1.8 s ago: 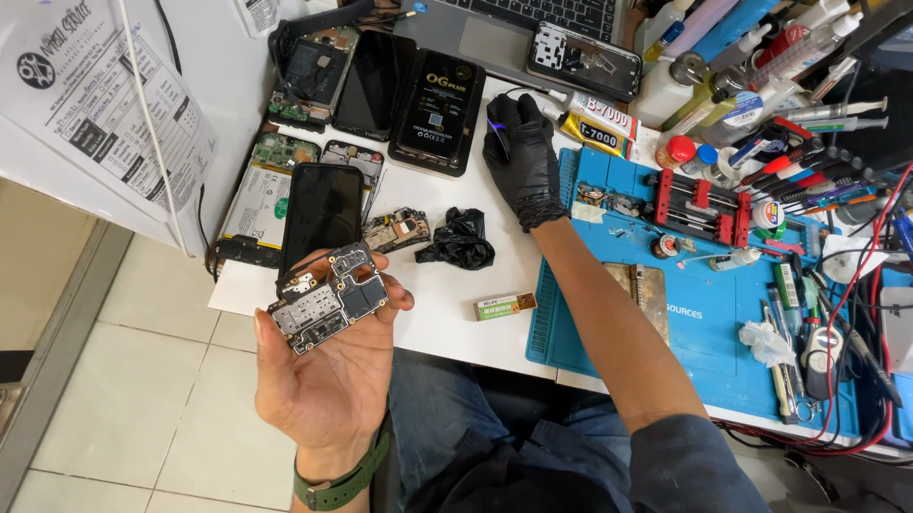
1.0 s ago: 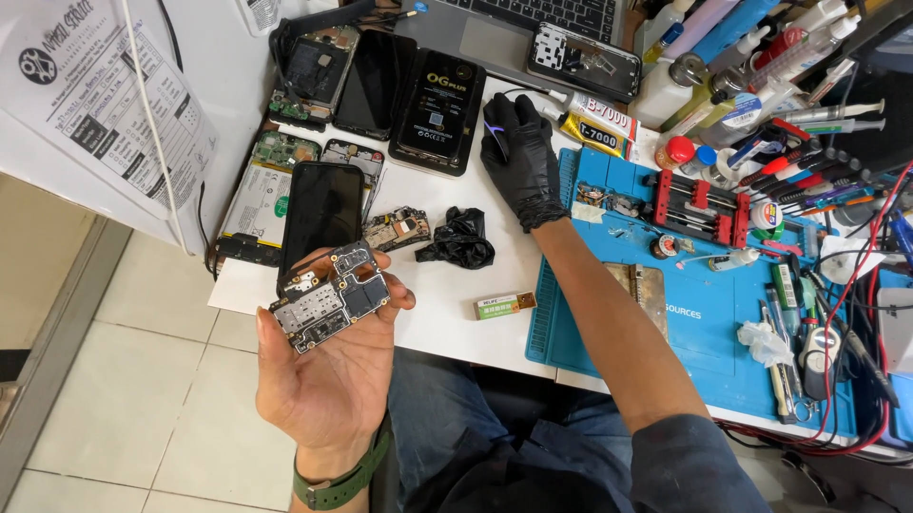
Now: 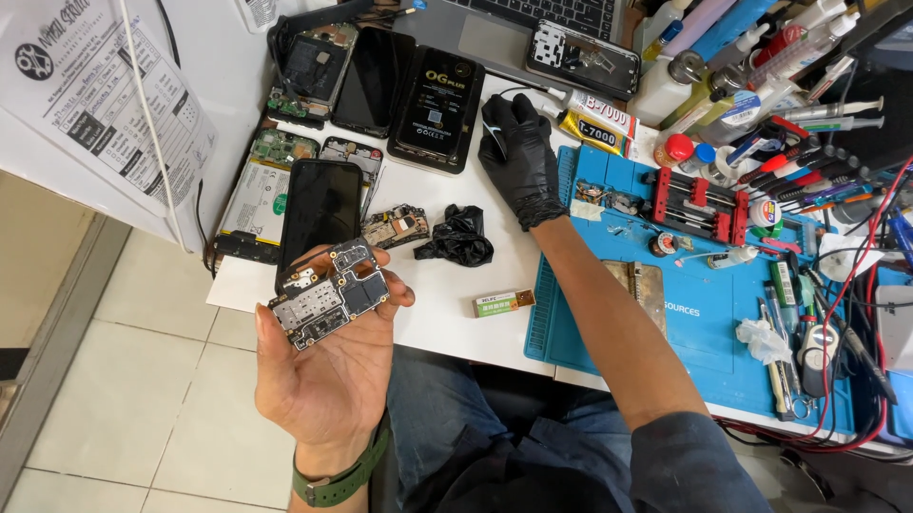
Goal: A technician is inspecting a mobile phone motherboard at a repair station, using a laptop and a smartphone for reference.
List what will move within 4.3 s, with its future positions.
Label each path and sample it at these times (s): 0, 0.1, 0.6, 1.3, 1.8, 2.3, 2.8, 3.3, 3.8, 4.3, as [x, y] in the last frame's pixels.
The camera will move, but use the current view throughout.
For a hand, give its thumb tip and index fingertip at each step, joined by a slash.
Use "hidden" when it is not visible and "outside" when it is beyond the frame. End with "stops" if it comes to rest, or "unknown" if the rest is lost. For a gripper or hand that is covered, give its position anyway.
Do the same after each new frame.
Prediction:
phone motherboard with silver shields: [328, 295] [328, 295] [328, 297] [330, 296] [330, 297] [330, 297] [328, 298] [332, 298] [377, 283] [395, 284]
left hand: [261, 309]/[335, 253] [261, 308]/[337, 253] [260, 311]/[335, 255] [265, 312]/[335, 257] [265, 312]/[338, 258] [266, 313]/[334, 259] [264, 314]/[334, 260] [270, 314]/[334, 260] [324, 307]/[372, 258] [344, 308]/[391, 261]

